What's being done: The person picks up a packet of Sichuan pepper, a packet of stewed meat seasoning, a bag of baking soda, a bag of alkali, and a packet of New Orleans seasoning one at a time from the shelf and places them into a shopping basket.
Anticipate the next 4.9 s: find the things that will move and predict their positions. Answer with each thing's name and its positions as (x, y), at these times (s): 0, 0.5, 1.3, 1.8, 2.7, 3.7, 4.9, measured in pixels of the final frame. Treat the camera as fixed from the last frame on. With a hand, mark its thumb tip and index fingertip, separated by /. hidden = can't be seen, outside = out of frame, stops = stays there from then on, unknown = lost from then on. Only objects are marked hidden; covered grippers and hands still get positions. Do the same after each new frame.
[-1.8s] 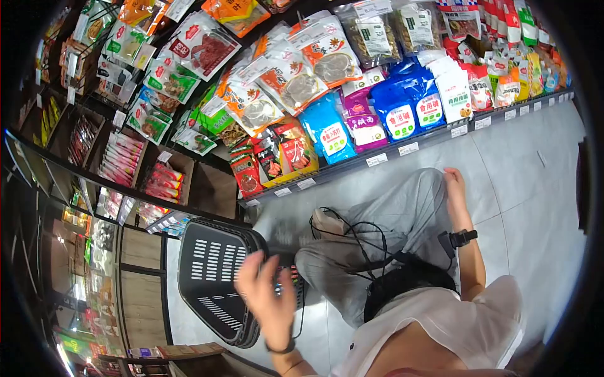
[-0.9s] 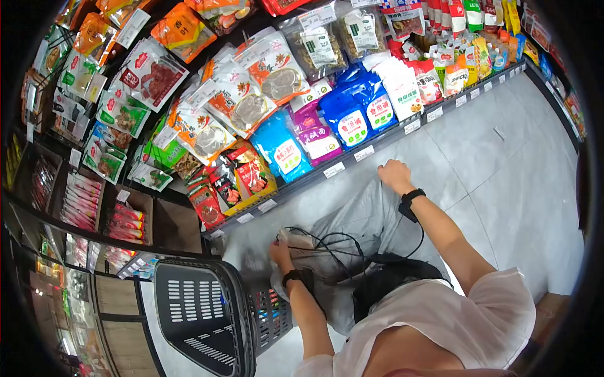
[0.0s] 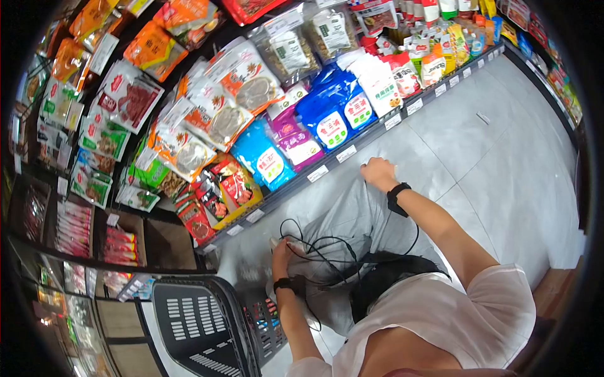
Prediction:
blue bag of edible alkali: (327, 124) (327, 124) (327, 124) (327, 124) (327, 124) (336, 141) (144, 337)
left hand: (284, 240)/(290, 239) (282, 225)/(287, 224) (265, 263)/(264, 262) (267, 264)/(270, 264) (295, 158)/(292, 156) (325, 149)/(321, 148) (138, 342)/(141, 340)
right hand: (366, 166)/(372, 168) (367, 167)/(372, 169) (367, 167)/(372, 169) (367, 167)/(372, 169) (344, 125)/(348, 116) (344, 139)/(345, 131) (147, 327)/(145, 317)

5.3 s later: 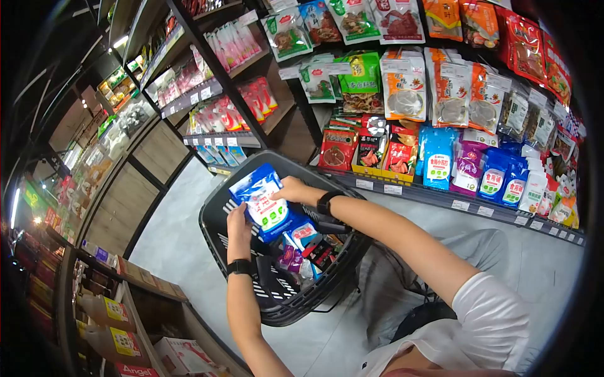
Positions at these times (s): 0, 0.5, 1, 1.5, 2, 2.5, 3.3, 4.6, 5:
blue bag of edible alkali: (264, 203) (299, 230) (310, 261) stops
purple and white bag of alkali powder: (467, 168) (467, 168) (467, 168) (467, 168) (467, 168) (467, 168) (468, 171) (462, 137) (345, 150)
left hand: (244, 203)/(246, 203) (280, 229)/(280, 226) (299, 239)/(301, 240) (284, 220)/(287, 223) (266, 198)/(270, 204) (471, 236)/(459, 244) (452, 174)/(448, 165) (447, 130)/(444, 133) (299, 133)/(301, 133)
right hand: (272, 198)/(278, 194) (307, 222)/(311, 215) (309, 223)/(316, 222) (288, 208)/(291, 211) (443, 194)/(437, 190) (543, 238)/(542, 235) (489, 169)/(490, 166) (490, 132)/(490, 131) (387, 131)/(389, 128)

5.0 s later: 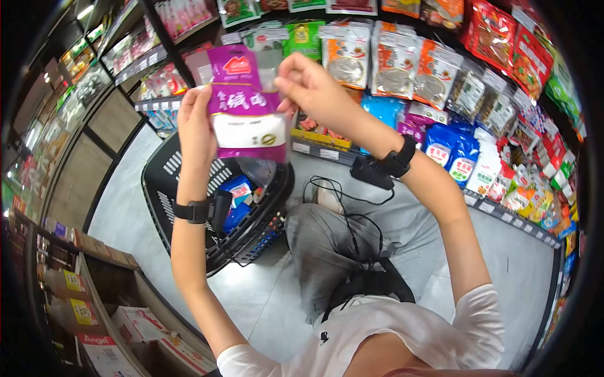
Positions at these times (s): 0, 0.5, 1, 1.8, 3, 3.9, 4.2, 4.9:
purple and white bag of alkali powder: (245, 104) (176, 156) (186, 174) (226, 204) (243, 184) stops
left hand: (206, 90)/(208, 90) (156, 148)/(158, 148) (168, 169)/(170, 173) (206, 206)/(208, 207) (188, 174)/(191, 181) (401, 140)/(404, 135) (367, 168)/(365, 165) (309, 178)/(312, 178)
right hand: (277, 83)/(282, 81) (183, 142)/(186, 140) (200, 158)/(202, 157) (245, 186)/(249, 184) (251, 93)/(242, 105) (444, 232)/(454, 217) (435, 223)/(440, 204) (433, 213)/(435, 210)

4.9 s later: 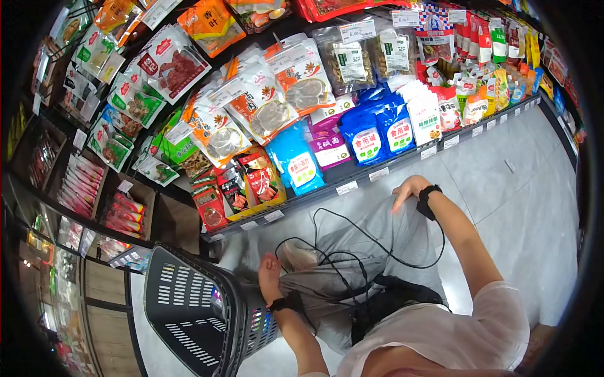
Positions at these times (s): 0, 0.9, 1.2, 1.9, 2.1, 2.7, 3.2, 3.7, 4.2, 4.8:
blue bag of edible alkali: (397, 128) (397, 128) (397, 128) (397, 128) (397, 128) (397, 128) (397, 128) (395, 129) (394, 131) (382, 150)
left hand: (266, 258)/(268, 255) (260, 262)/(260, 260) (259, 262)/(260, 260) (260, 261)/(261, 259) (260, 261)/(261, 259) (268, 259)/(268, 256) (327, 184)/(330, 184) (384, 140)/(380, 138) (390, 147)/(386, 146) (391, 167)/(387, 163)
right hand: (394, 212)/(398, 199) (401, 187)/(404, 187) (392, 189)/(395, 187) (390, 187)/(395, 187) (390, 187)/(394, 187) (391, 187)/(392, 187) (409, 150)/(408, 148) (411, 126)/(412, 119) (405, 129)/(409, 119) (398, 151)/(400, 138)

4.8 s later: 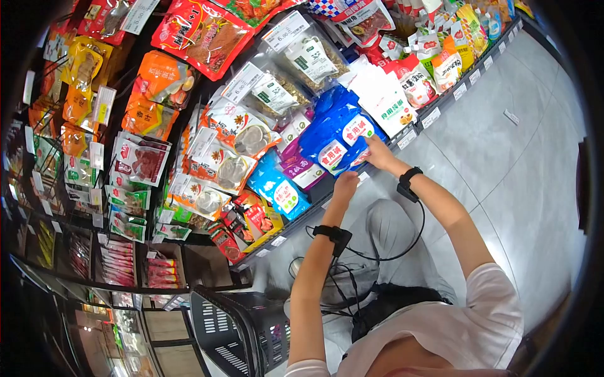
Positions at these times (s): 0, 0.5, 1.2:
blue bag of edible alkali: (352, 156) (340, 179) (178, 306)
left hand: (358, 179)/(356, 174) (341, 198)/(333, 193) (193, 332)/(180, 325)
right hand: (364, 158)/(362, 143) (349, 189)/(350, 175) (185, 329)/(182, 318)

